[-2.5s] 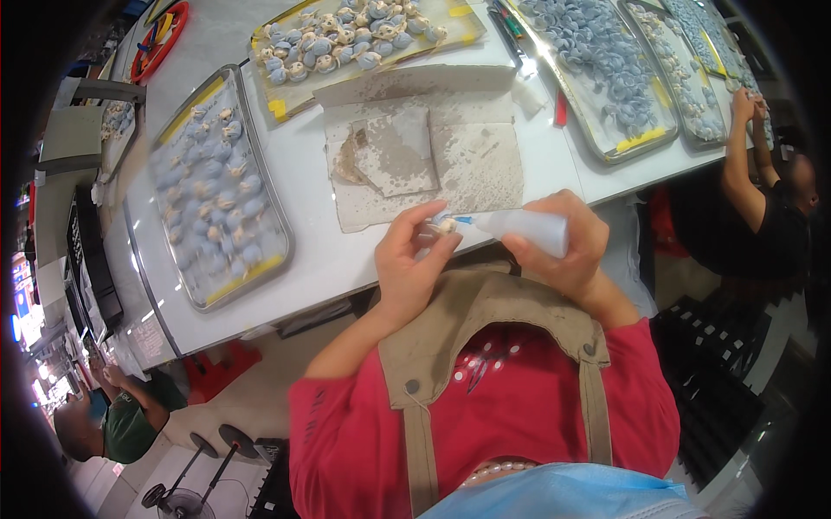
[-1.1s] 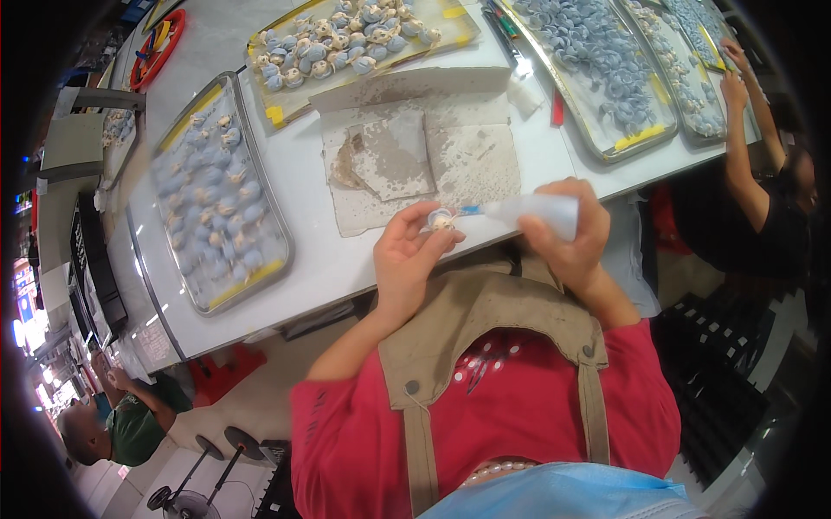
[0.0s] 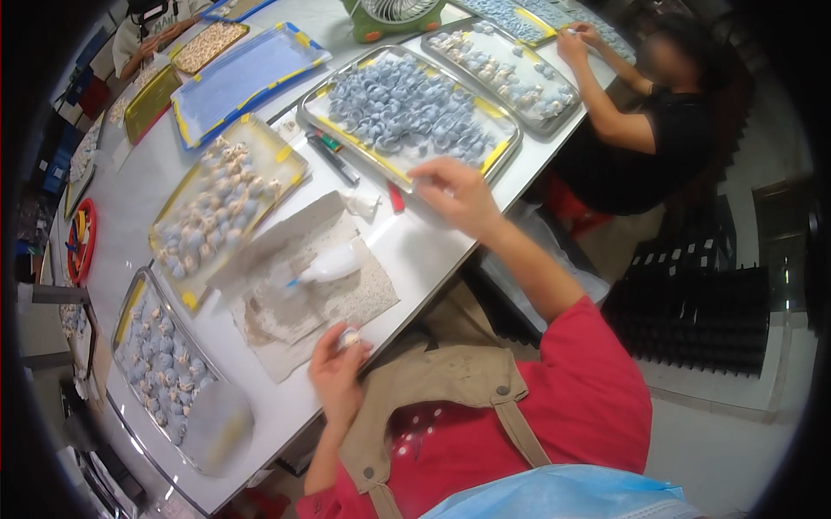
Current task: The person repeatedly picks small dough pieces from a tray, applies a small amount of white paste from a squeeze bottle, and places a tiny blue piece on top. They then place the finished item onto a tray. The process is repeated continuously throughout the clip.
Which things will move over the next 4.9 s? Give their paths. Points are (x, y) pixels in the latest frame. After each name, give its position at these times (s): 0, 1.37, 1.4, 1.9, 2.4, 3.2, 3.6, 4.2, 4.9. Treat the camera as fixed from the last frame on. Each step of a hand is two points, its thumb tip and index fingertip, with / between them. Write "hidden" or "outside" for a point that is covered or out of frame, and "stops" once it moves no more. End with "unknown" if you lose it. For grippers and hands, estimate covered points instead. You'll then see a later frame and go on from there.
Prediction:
white squeeze bottle with blue nozzle: (331, 265) (331, 265) (331, 265) (331, 265) (331, 265) (331, 265) (334, 270) (380, 289) (383, 332)
small cream and blue figurine head: (349, 339) (349, 338) (349, 339) (356, 345) (365, 352) hidden hidden hidden hidden
small cream and blue figurine head: hidden hidden hidden hidden hidden hidden (186, 234) (336, 337) (340, 347)
tiny light blue cap piece: hidden (349, 335) (349, 335) (354, 342) (364, 350) hidden hidden hidden hidden
left hand: (358, 348)/(341, 323) (359, 347)/(347, 323) (359, 347)/(347, 323) (360, 358)/(349, 328) (363, 361)/(361, 340) (190, 281)/(181, 271) (188, 242)/(181, 229) (341, 346)/(331, 322) (349, 357)/(329, 330)
right hand: (421, 194)/(415, 183) (373, 337)/(363, 329) (374, 337)/(364, 329) (365, 353)/(334, 325) (370, 357)/(342, 337) (348, 253)/(343, 231) (349, 278)/(344, 246) (389, 294)/(391, 271) (387, 336)/(396, 308)

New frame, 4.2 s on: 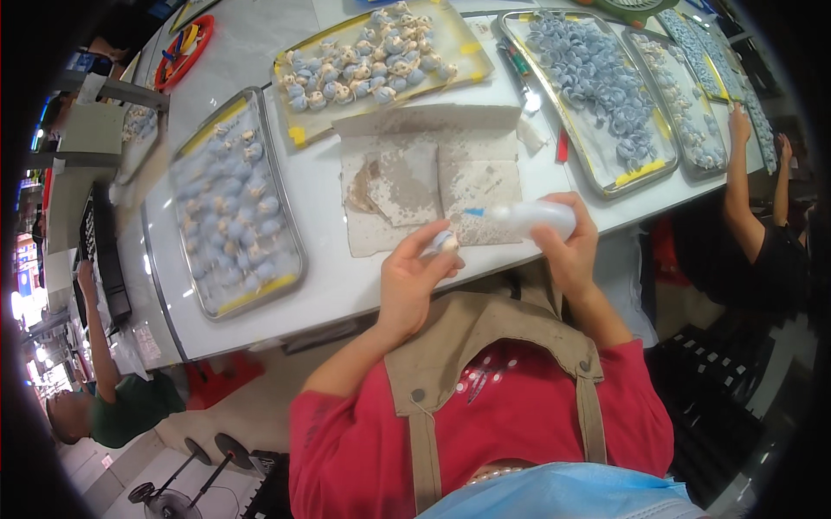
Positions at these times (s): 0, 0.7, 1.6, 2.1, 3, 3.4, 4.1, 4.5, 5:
white squeeze bottle with blue nozzle: (532, 218) (528, 260) (532, 258) (533, 244) (488, 173) stops
small cream and blue figurine head: (447, 243) (445, 254) (448, 253) (441, 250) (452, 249) (456, 244) (461, 257) (463, 255) (474, 262)
tiny light blue cap piece: hidden hidden hidden hidden hidden (570, 146) (464, 254) (463, 251) (474, 260)
left hand: (450, 254)/(447, 226) (451, 268)/(441, 232) (450, 265)/(443, 236) (442, 264)/(435, 234) (453, 262)/(447, 230) (461, 264)/(454, 225) (465, 271)/(458, 231) (468, 269)/(463, 231) (471, 273)/(473, 239)
right hand: (530, 228)/(540, 207) (515, 267)/(539, 244) (512, 261)/(539, 241) (519, 244)/(540, 226) (587, 108)/(588, 105) (580, 159)/(571, 158) (481, 268)/(483, 251) (485, 265)/(483, 250) (490, 257)/(486, 215)

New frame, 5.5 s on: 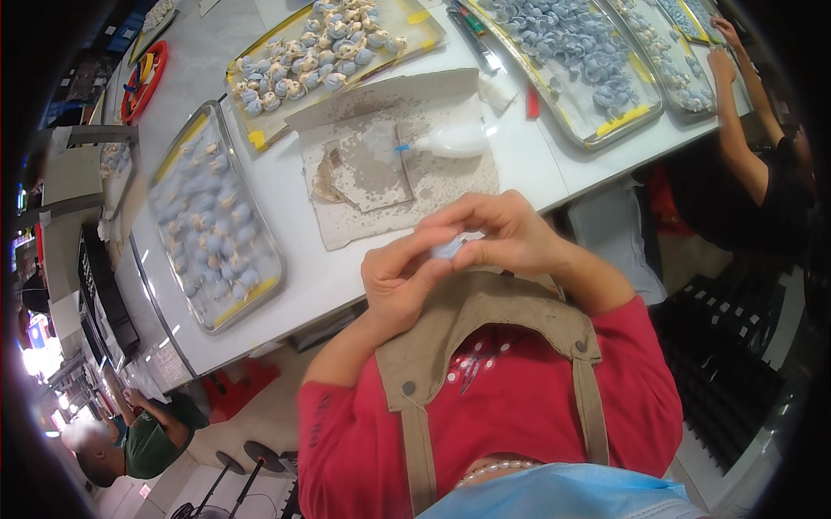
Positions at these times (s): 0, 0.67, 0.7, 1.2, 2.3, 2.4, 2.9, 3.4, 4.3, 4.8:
white squeeze bottle with blue nozzle: (454, 141) (454, 141) (454, 141) (454, 141) (520, 208) (515, 222) (499, 232) (508, 227) (454, 144) (460, 136)
small cream and blue figurine head: (448, 248) (415, 257) (404, 258) hidden hidden hidden hidden hidden hidden hidden
small cream and blue figurine head: hidden hidden hidden hidden (428, 226) (426, 230) (424, 235) (426, 233) (421, 250) (450, 235)
tiny light blue cap piece: (448, 247) (415, 256) (404, 257) hidden hidden hidden hidden hidden hidden hidden
left hand: (445, 262)/(448, 233) (415, 268)/(416, 244) (392, 262)/(388, 239) (276, 107)/(275, 97) (434, 237)/(423, 208) (434, 241)/(422, 210) (435, 249)/(422, 217) (434, 245)/(418, 218) (411, 261)/(419, 230) (446, 246)/(444, 216)
right hand: (455, 261)/(431, 224) (426, 262)/(408, 234) (427, 250)/(412, 221) (474, 131)/(475, 111) (517, 211)/(530, 188) (509, 228)/(527, 201) (487, 240)/(512, 212) (495, 233)/(519, 210) (486, 133)/(489, 123) (562, 98)/(549, 73)

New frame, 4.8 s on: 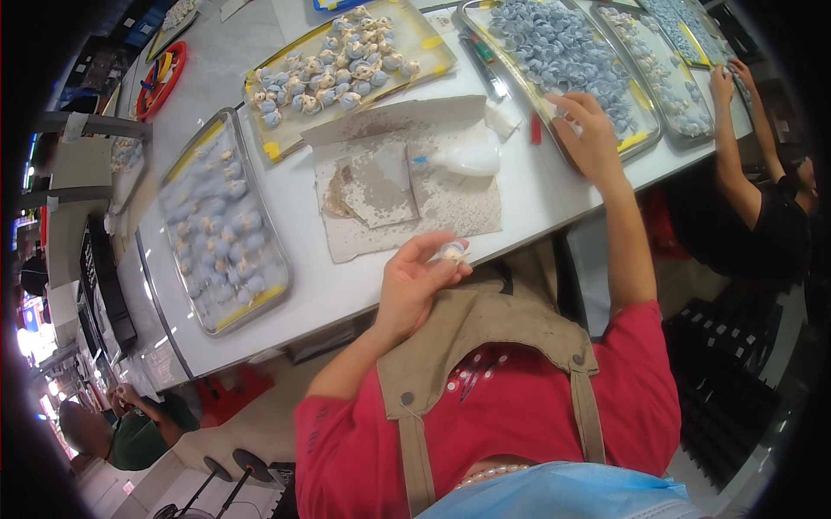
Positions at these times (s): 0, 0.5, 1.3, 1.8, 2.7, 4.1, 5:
white squeeze bottle with blue nozzle: (467, 160) (467, 160) (467, 160) (467, 160) (467, 160) (467, 160) (514, 191)
tiny light blue cap piece: (553, 106) (449, 240) (438, 245) (451, 251) (452, 257) hidden hidden
left hand: (449, 263)/(448, 235) (439, 252)/(440, 224) (441, 258)/(437, 230) (449, 269)/(448, 233) (444, 272)/(452, 245) (285, 114)/(281, 102) (431, 239)/(421, 209)
right hand: (564, 126)/(553, 101) (457, 255)/(451, 230) (463, 255)/(463, 247) (463, 268)/(443, 220) (458, 273)/(432, 237) (488, 155)/(490, 130) (523, 192)/(528, 170)

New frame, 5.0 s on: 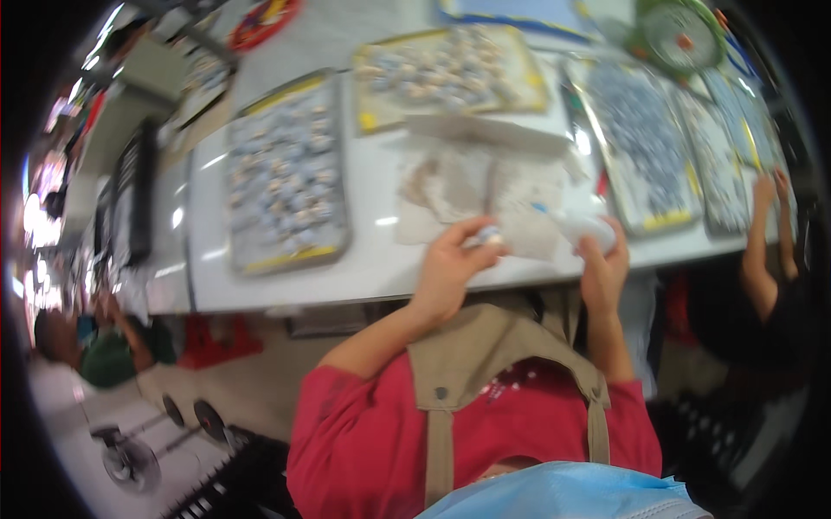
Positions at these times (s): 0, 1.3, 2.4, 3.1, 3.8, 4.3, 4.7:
white squeeze bottle with blue nozzle: (580, 230) (577, 270) (542, 188) stops
small cream and blue figurine head: (490, 236) (493, 260) (487, 263) (512, 263) (505, 260) (506, 258) (518, 266)
tiny light blue cap piece: hidden hidden hidden (627, 187) (512, 255) (510, 256) (518, 264)
left hand: (496, 250)/(494, 221) (496, 270)/(491, 245) (472, 268)/(489, 249) (510, 269)/(513, 248) (505, 269)/(509, 239) (503, 270)/(509, 244) (510, 275)/(520, 250)
right hand: (583, 234)/(590, 218) (557, 273)/(582, 261) (590, 186)/(597, 180) (633, 188)/(627, 179) (522, 275)/(526, 260) (524, 278)/(527, 269) (530, 276)/(535, 243)

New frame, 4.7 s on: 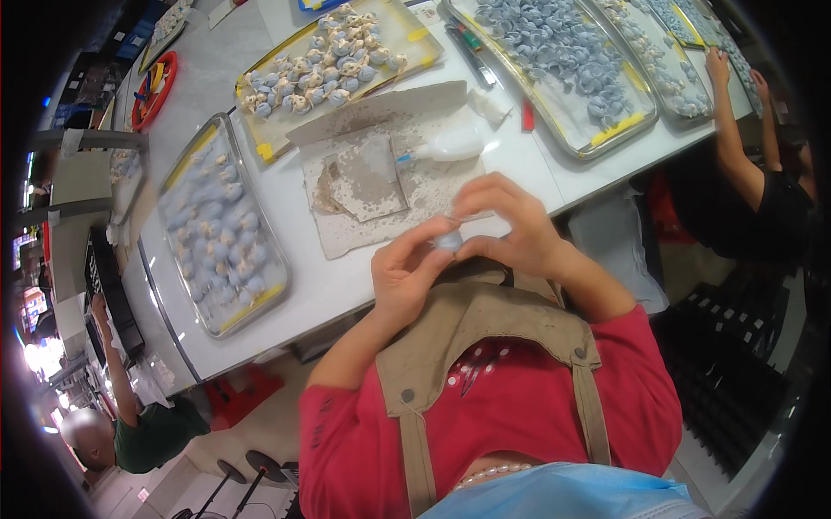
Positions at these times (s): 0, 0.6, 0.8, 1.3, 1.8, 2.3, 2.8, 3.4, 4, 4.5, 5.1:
white squeeze bottle with blue nozzle: (451, 145) (451, 145) (451, 145) (451, 145) (451, 145) (451, 145) (453, 145) (509, 220) (492, 239) (503, 229) (462, 165)
small cream and blue figurine head: (448, 241) (452, 259) (450, 256) (450, 249) (319, 231) hidden hidden hidden hidden hidden hidden
small cream and blue figurine head: hidden hidden hidden hidden hidden hidden (346, 184) (425, 231) (425, 237) (428, 236) (415, 238)
tiny light blue cap piece: (448, 239) (452, 258) (450, 254) (450, 247) (318, 229) hidden hidden hidden hidden hidden hidden
left hand: (445, 252)/(447, 222) (450, 272)/(455, 246) (446, 267)/(449, 242) (444, 261)/(444, 235) (327, 236)/(312, 220) (267, 115)/(259, 103) (333, 189)/(338, 167) (434, 244)/(424, 214) (437, 253)/(426, 221) (432, 247)/(422, 221) (409, 250)/(408, 222)
right hand: (465, 248)/(455, 212) (461, 269)/(437, 233) (458, 262)/(432, 232) (463, 254)/(435, 222) (469, 195)/(456, 174) (488, 142)/(485, 120) (465, 157)/(471, 121) (507, 223)/(523, 199) (482, 241)/(507, 220) (492, 233)/(515, 213) (472, 161)/(484, 153)

